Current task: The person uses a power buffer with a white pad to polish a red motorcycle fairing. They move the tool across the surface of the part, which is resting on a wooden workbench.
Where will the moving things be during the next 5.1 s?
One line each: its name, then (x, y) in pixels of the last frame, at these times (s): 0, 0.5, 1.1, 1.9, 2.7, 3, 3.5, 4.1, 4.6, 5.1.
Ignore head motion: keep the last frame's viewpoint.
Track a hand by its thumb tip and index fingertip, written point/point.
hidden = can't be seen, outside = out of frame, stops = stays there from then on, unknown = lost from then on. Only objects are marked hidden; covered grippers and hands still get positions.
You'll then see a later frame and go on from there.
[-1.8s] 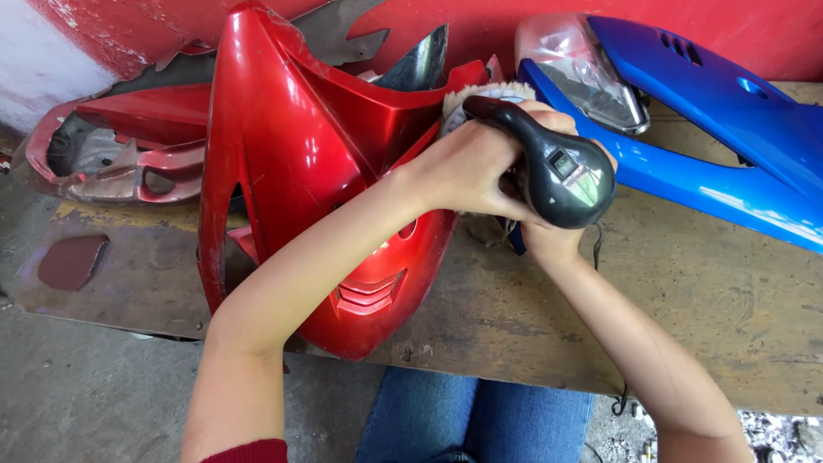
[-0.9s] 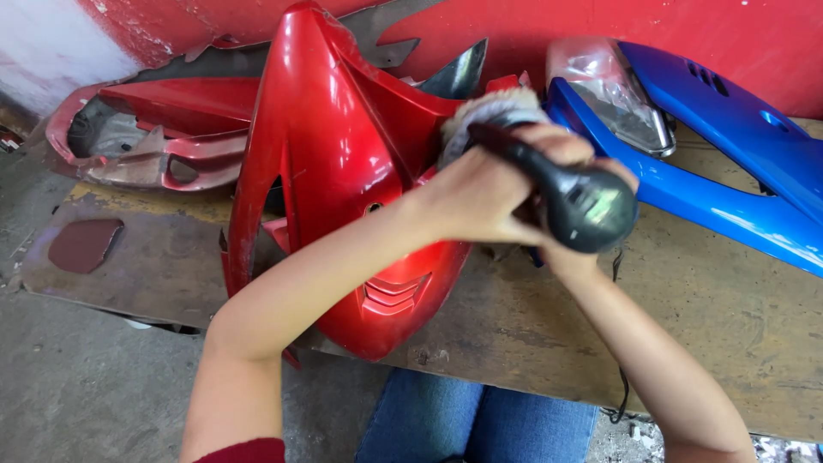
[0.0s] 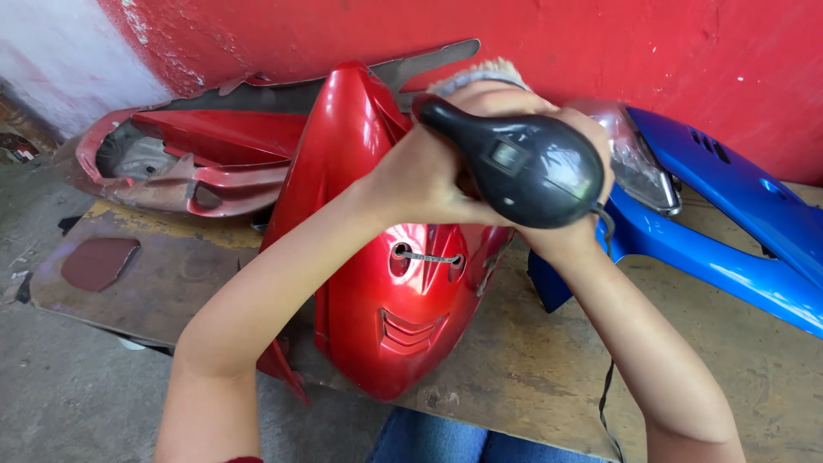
black power buffer with white pad: (521, 157) (468, 115) (457, 38) outside outside (296, 28) (346, 95) (450, 154) (484, 191) (440, 192)
left hand: (520, 216)/(529, 116) (471, 182)/(456, 62) (478, 96)/outside (451, 23)/outside (364, 47)/outside (330, 94)/outside (366, 165)/(329, 32) (444, 229)/(438, 110) (463, 263)/(459, 154) (431, 263)/(417, 148)
right hand: (490, 168)/(531, 126) (436, 139)/(494, 75) (451, 83)/(465, 46) (441, 18)/(459, 8) (309, 24)/outside (285, 73)/outside (319, 131)/(344, 63) (423, 186)/(457, 132) (460, 211)/(477, 176) (414, 215)/(484, 158)

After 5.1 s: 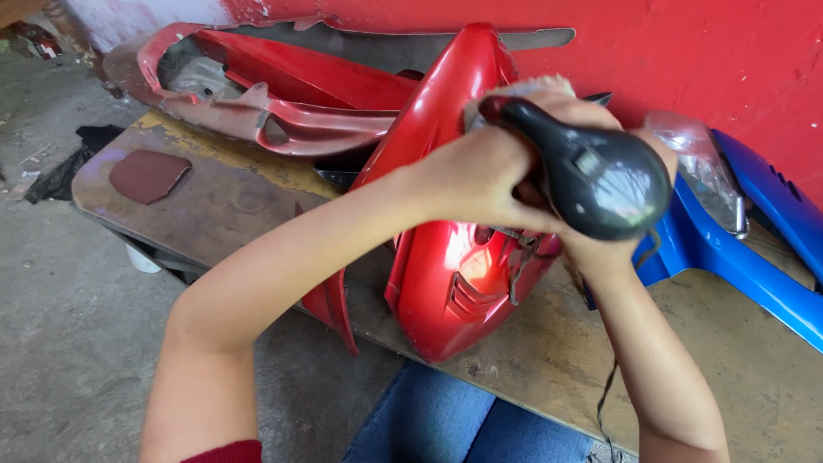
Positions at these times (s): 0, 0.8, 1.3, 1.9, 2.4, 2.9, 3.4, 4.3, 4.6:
black power buffer with white pad: (579, 170) (470, 102) (389, 82) (326, 116) (294, 141) (274, 173) (238, 211) (226, 261) (223, 297)
left hand: (561, 232)/(587, 122) (474, 168)/(468, 57) (418, 136)/(377, 33) (363, 169)/(302, 75) (339, 182)/(270, 105) (324, 210)/(258, 142) (295, 244)/(219, 180) (272, 285)/(199, 238) (286, 315)/(194, 279)
right hand: (528, 188)/(622, 148) (421, 134)/(475, 41) (352, 118)/(380, 41) (311, 149)/(317, 61) (288, 174)/(283, 95) (271, 198)/(253, 128) (239, 239)/(209, 171) (218, 296)/(156, 245) (208, 328)/(160, 292)

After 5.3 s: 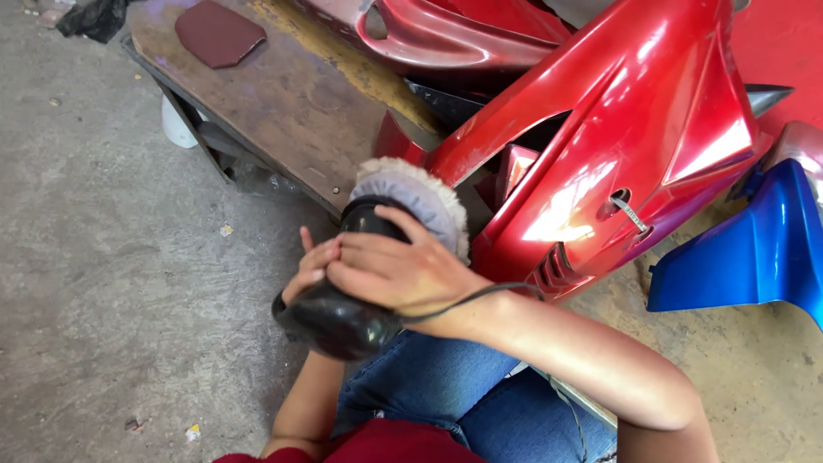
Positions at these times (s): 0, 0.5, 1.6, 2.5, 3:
black power buffer with white pad: (366, 270) (376, 258) (413, 100) (572, 27) (700, 127)
left hand: (363, 280)/(323, 275) (373, 263)/(330, 256) (436, 148)/(365, 47) (584, 102)/outside (685, 207)/(777, 39)
right hand: (370, 294)/(333, 274) (384, 290)/(343, 257) (415, 137)/(423, 25) (545, 71)/outside (656, 131)/(765, 63)

